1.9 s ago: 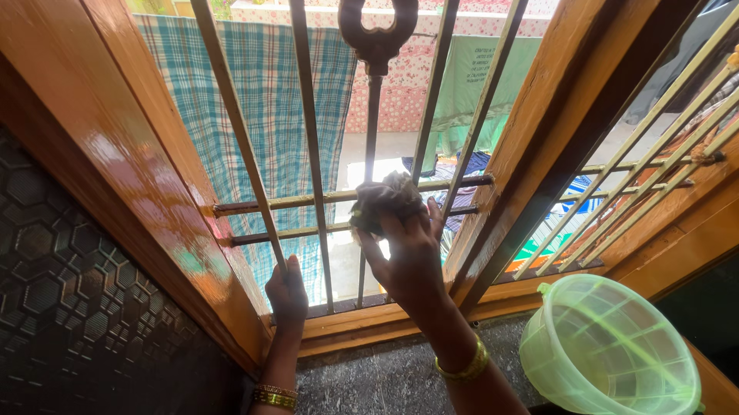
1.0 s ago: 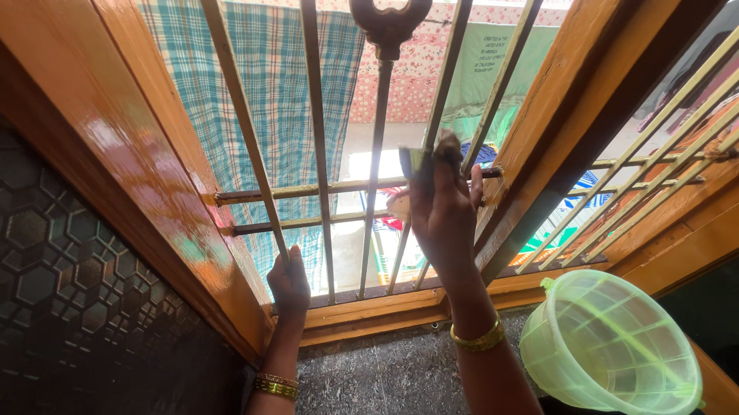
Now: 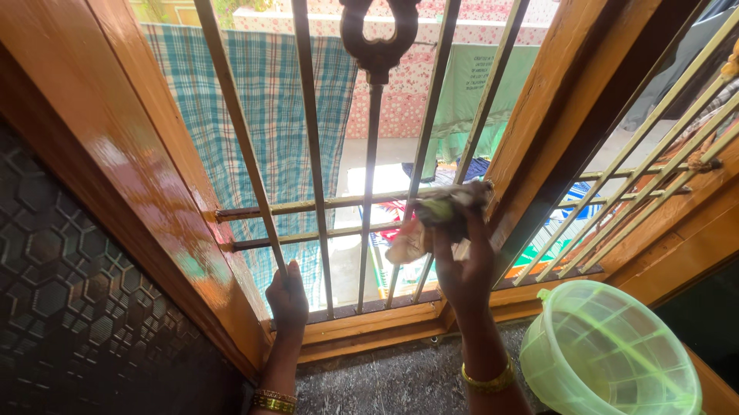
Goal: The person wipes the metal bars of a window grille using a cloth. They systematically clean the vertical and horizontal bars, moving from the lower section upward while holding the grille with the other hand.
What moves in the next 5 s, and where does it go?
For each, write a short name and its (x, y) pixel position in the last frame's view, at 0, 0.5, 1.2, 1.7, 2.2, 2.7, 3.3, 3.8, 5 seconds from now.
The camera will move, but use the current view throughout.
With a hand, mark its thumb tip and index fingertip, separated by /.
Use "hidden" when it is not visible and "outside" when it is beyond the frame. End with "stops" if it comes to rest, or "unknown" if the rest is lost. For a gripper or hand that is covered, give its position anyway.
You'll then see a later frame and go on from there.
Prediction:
crumpled grey-green cleaning cloth: (445, 213) (462, 182) (472, 183) (479, 185) (493, 130) (481, 163) (473, 170) (429, 185) (374, 172)
right hand: (437, 223)/(456, 196) (438, 205)/(472, 170) (438, 205)/(471, 177) (455, 189)/(521, 163) (463, 130)/(519, 89) (455, 160)/(490, 128) (453, 169)/(477, 144) (408, 193)/(420, 168) (355, 190)/(350, 175)

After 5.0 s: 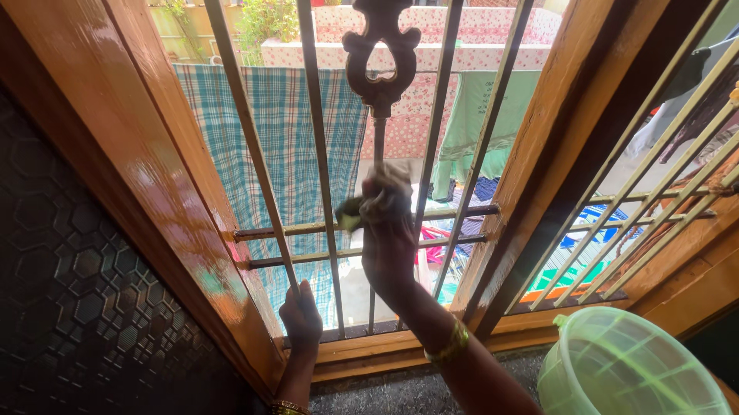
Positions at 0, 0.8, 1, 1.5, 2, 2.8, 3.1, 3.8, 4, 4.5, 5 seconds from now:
crumpled grey-green cleaning cloth: (379, 196) (382, 205) (389, 217) (372, 302) (328, 283) (322, 145) (312, 99) (324, 166) (323, 188) (258, 204) (232, 60)
left hand: (304, 286)/(311, 295) (326, 294)/(292, 289) (354, 307)/(312, 287) (349, 317)/(384, 300) (337, 286)/(326, 248) (340, 144)/(288, 124) (328, 104)/(307, 87) (334, 164)/(345, 155) (333, 190)/(340, 178) (278, 220)/(227, 206) (248, 66)/(205, 46)
right hand: (361, 213)/(355, 199) (365, 222)/(381, 196) (385, 246)/(401, 222) (373, 321)/(365, 252) (477, 181)/(502, 148) (475, 167)/(458, 180) (472, 167)/(458, 180) stops

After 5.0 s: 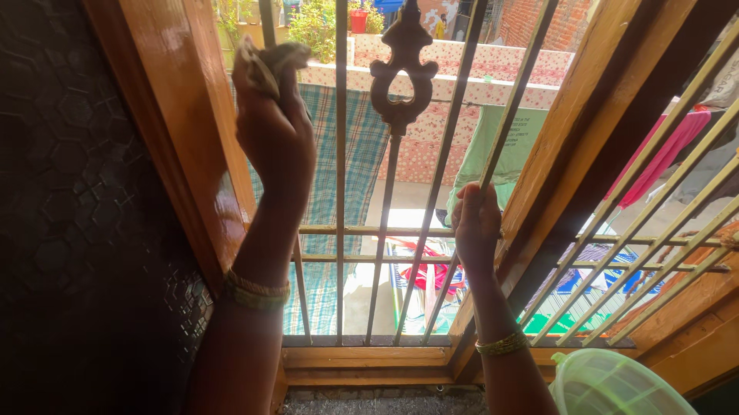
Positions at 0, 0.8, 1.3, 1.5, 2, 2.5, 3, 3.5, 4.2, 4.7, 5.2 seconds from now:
crumpled grey-green cleaning cloth: (273, 65) (285, 156) (293, 195) (298, 211) (297, 106) (287, 57) (278, 10) (273, 55) (287, 175) (350, 30) (346, 82)
left hand: (285, 71)/(253, 51) (297, 157)/(281, 135) (301, 199)/(278, 178) (310, 213)/(284, 190) (328, 109)/(269, 74) outside outside/(272, 20) (292, 64)/(250, 29) (308, 171)/(248, 146) (376, 27)/outside (364, 87)/(311, 38)

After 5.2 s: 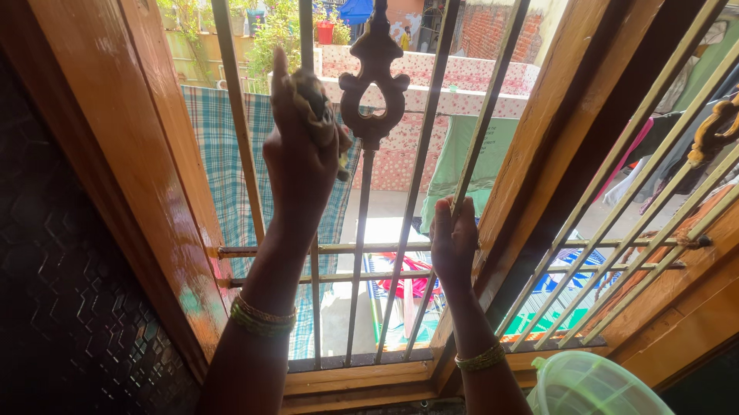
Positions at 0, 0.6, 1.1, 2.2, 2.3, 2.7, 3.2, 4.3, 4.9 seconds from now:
crumpled grey-green cleaning cloth: (314, 106) (318, 210) (390, 143) hidden hidden (385, 58) (337, 124) hidden (382, 57)
left hand: (333, 110)/(276, 64) (331, 219)/(292, 186) (389, 139)/(400, 96) unknown

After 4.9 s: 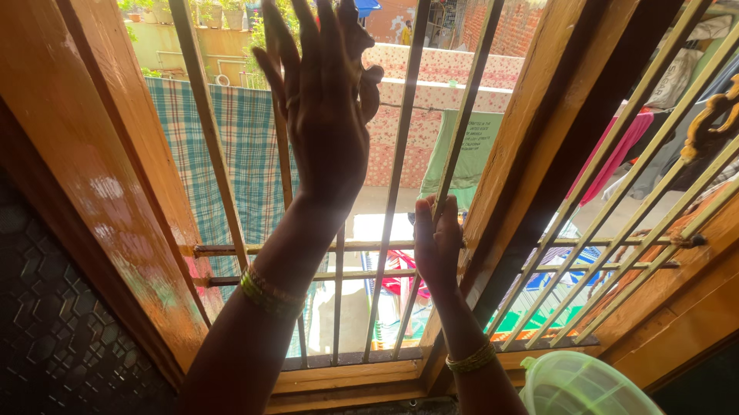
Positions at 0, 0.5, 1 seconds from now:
crumpled grey-green cleaning cloth: (356, 46) (318, 116) (307, 200)
left hand: (353, 69)/(335, 17) (412, 71)/(436, 13) (390, 165)/(411, 130)

